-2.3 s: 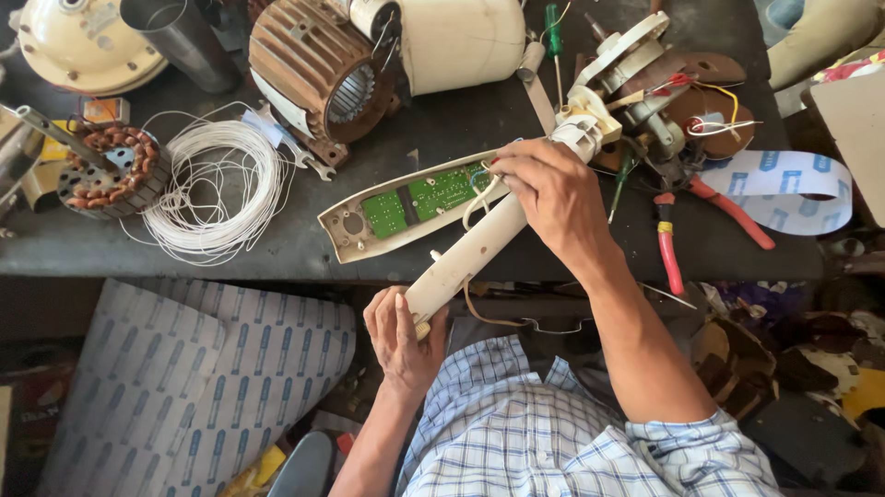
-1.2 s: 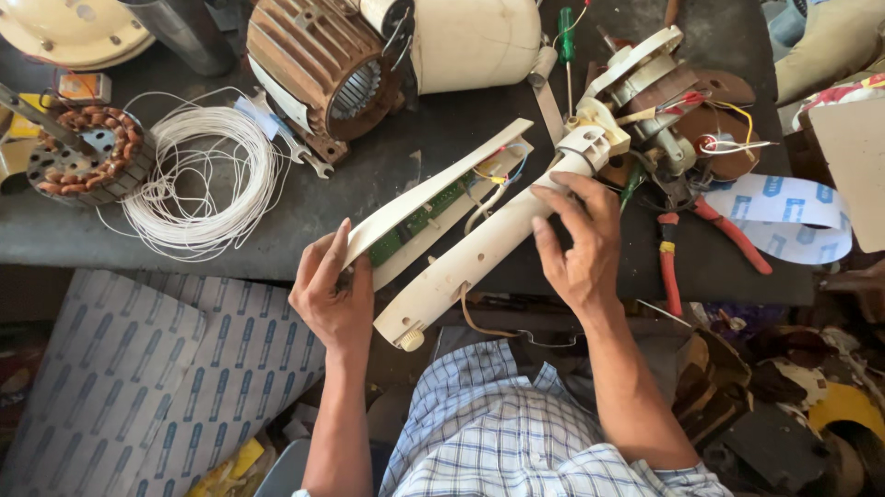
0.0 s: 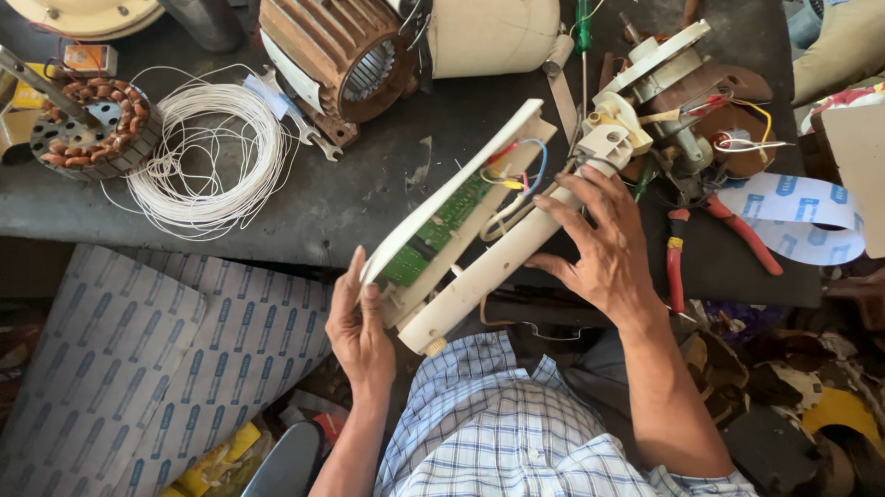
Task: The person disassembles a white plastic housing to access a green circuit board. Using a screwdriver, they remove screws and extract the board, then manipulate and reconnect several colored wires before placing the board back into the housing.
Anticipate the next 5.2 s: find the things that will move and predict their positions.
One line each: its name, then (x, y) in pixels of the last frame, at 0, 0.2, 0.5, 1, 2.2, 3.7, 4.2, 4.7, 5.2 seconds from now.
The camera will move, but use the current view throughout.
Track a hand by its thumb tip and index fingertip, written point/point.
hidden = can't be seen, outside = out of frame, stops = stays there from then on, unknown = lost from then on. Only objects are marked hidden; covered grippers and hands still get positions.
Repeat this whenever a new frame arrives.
white plastic housing with green circuit board: (451, 214) (450, 217) (448, 216) (454, 216) (441, 218) (434, 211) stops
bunch of colored wires: (516, 168) (516, 168) (514, 171) (522, 175) (511, 178) (497, 173) (489, 177) (496, 177) (500, 179)
left hand: (374, 284)/(359, 251) (378, 287)/(365, 254) (377, 288)/(363, 255) (377, 287)/(364, 255) (353, 244)/(345, 220) (342, 229)/(313, 200) stops
right hand: (525, 261)/(539, 196) (525, 264)/(542, 201) (518, 205)/(551, 169) (532, 205)/(547, 180) (522, 191)/(535, 174) (518, 191)/(535, 159) (513, 170)/(516, 168) (520, 164)/(523, 153) (523, 172)/(528, 165)

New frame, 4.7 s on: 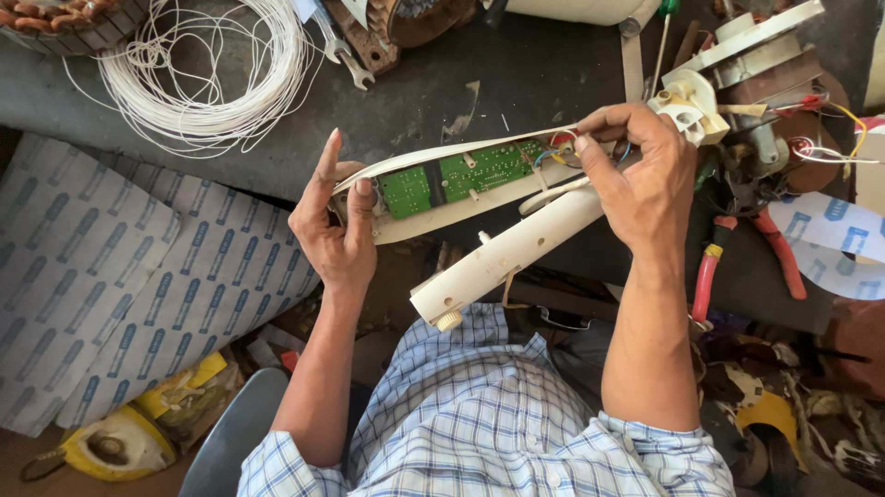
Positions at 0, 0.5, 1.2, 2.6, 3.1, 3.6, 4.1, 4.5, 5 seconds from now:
bunch of colored wires: (557, 152) (566, 156) (571, 164) (568, 160) (567, 160) (567, 149) (566, 142) (566, 143) (563, 149)
right hand: (581, 141)/(587, 128) (588, 151)/(593, 144) (572, 193)/(585, 174) (566, 181)/(577, 172) (562, 177)/(576, 169) (570, 162)/(584, 155) (576, 145)/(584, 143) (579, 149)/(581, 151) (569, 169)/(576, 159)

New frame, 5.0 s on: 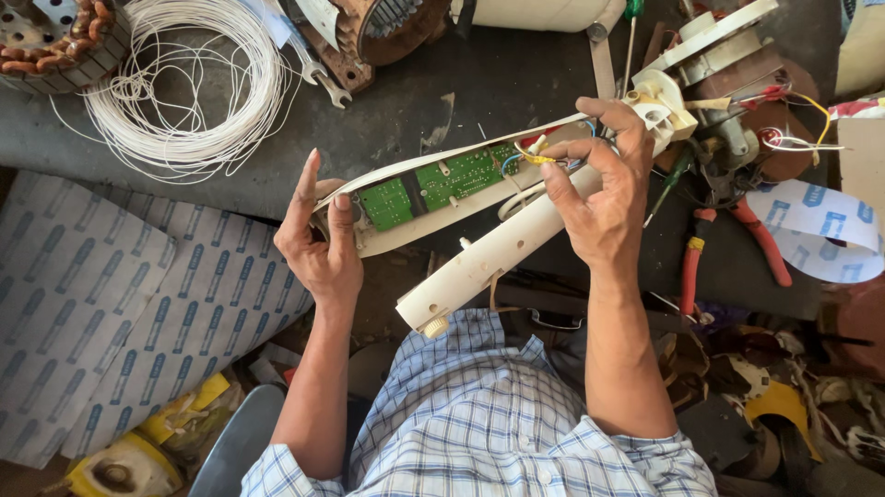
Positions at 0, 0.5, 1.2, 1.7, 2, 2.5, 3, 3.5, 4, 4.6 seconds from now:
left hand: (343, 191)/(313, 154) (342, 192)/(313, 154) (342, 190)/(312, 152) (344, 191)/(314, 153) (343, 190)/(315, 152) (343, 188)/(315, 153) (342, 189)/(312, 152) (342, 188)/(313, 152) (343, 187)/(318, 151) (374, 181)/(359, 119)
right hand: (541, 173)/(548, 163) (537, 171)/(548, 161) (557, 193)/(561, 152) (576, 162)/(573, 155) (575, 159)/(577, 157) (571, 176)/(568, 164) (553, 180)/(561, 162) (548, 169)/(557, 159) (545, 165)/(553, 158) (552, 163)/(547, 155)

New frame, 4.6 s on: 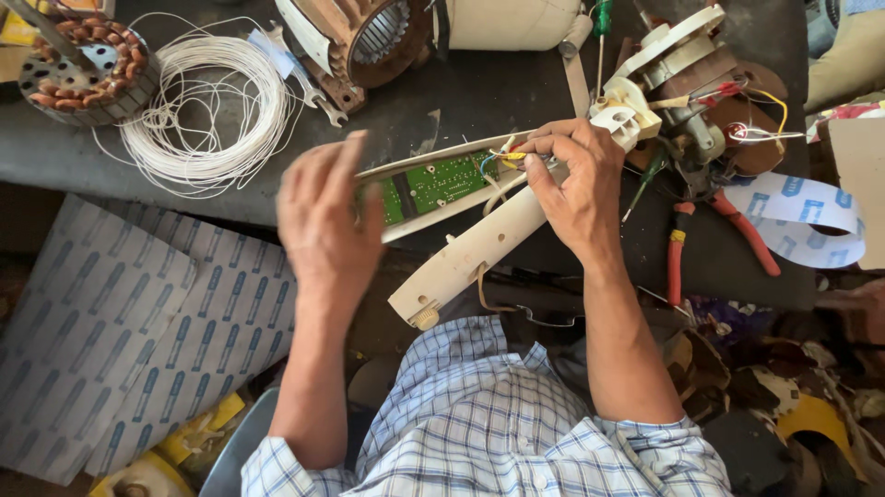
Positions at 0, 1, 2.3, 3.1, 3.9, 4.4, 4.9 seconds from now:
white plastic housing with green circuit board: (436, 185) (429, 206) (429, 206) (428, 189) (422, 187) (433, 181) (422, 174)
left hand: (368, 182)/(352, 127) (503, 155)/(563, 80) (498, 150)/(543, 52) (353, 205)/(327, 144) (329, 202)/(328, 177) (336, 200)/(340, 179) (328, 203)/(331, 181)
right hand: (529, 162)/(524, 155) (530, 168)/(531, 153) (520, 143)/(528, 140) (508, 155)/(521, 148) (564, 195)/(572, 175) (599, 402)/(568, 388) (517, 336)/(512, 332)

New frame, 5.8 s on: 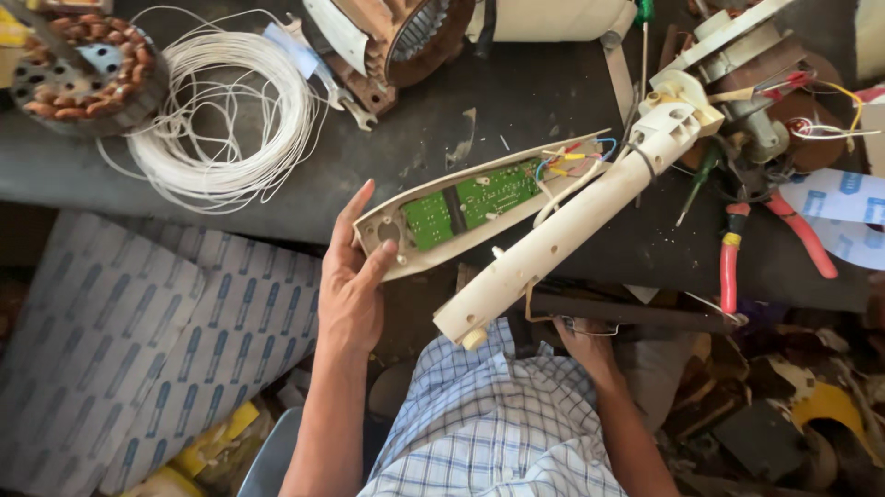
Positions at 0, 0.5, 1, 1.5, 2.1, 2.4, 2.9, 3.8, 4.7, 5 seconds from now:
white plastic housing with green circuit board: (477, 202) (459, 203) (451, 202) (457, 202) stops
small green tester screwdriver: (698, 182) (698, 182) (698, 182) (697, 180) (872, 264) (743, 201) (563, 204) (570, 184) (560, 175) hidden
left hand: (396, 243)/(369, 186) (363, 242)/(350, 186) (353, 233)/(323, 175) (412, 260)/(309, 183) (417, 264)/(309, 184) (410, 265)/(306, 176) (417, 260)/(312, 174) stops
right hand: (553, 313)/(560, 302) (578, 337)/(582, 331) (724, 370)/(711, 353) (675, 180)/(719, 152) (855, 276)/(880, 250) (700, 220)/(826, 156) (545, 208)/(571, 180) (541, 185)/(565, 157) (555, 195)/(573, 160) (577, 171)/(575, 176)

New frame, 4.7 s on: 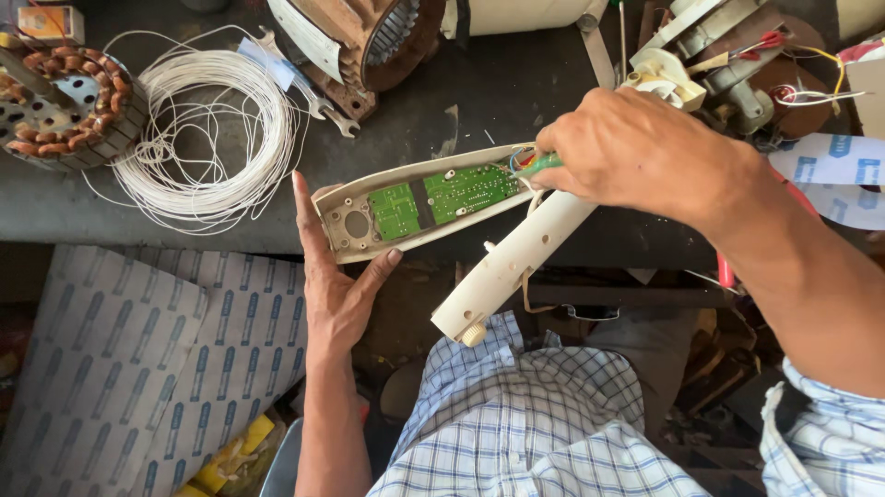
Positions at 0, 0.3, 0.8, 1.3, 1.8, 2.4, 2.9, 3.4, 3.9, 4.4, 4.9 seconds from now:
small green tester screwdriver: (539, 164) hidden hidden hidden hidden hidden hidden hidden (550, 169) (527, 206) (511, 214)
right hand: (536, 185)/(552, 148) (556, 159)/(555, 164) (552, 169)/(557, 167) (539, 179)/(552, 181) (550, 171)/(564, 175) (553, 189)/(558, 184) (554, 185)/(554, 183) (544, 185)/(553, 190) (544, 177)/(544, 181) (526, 195)/(524, 179) (516, 181)/(522, 183)

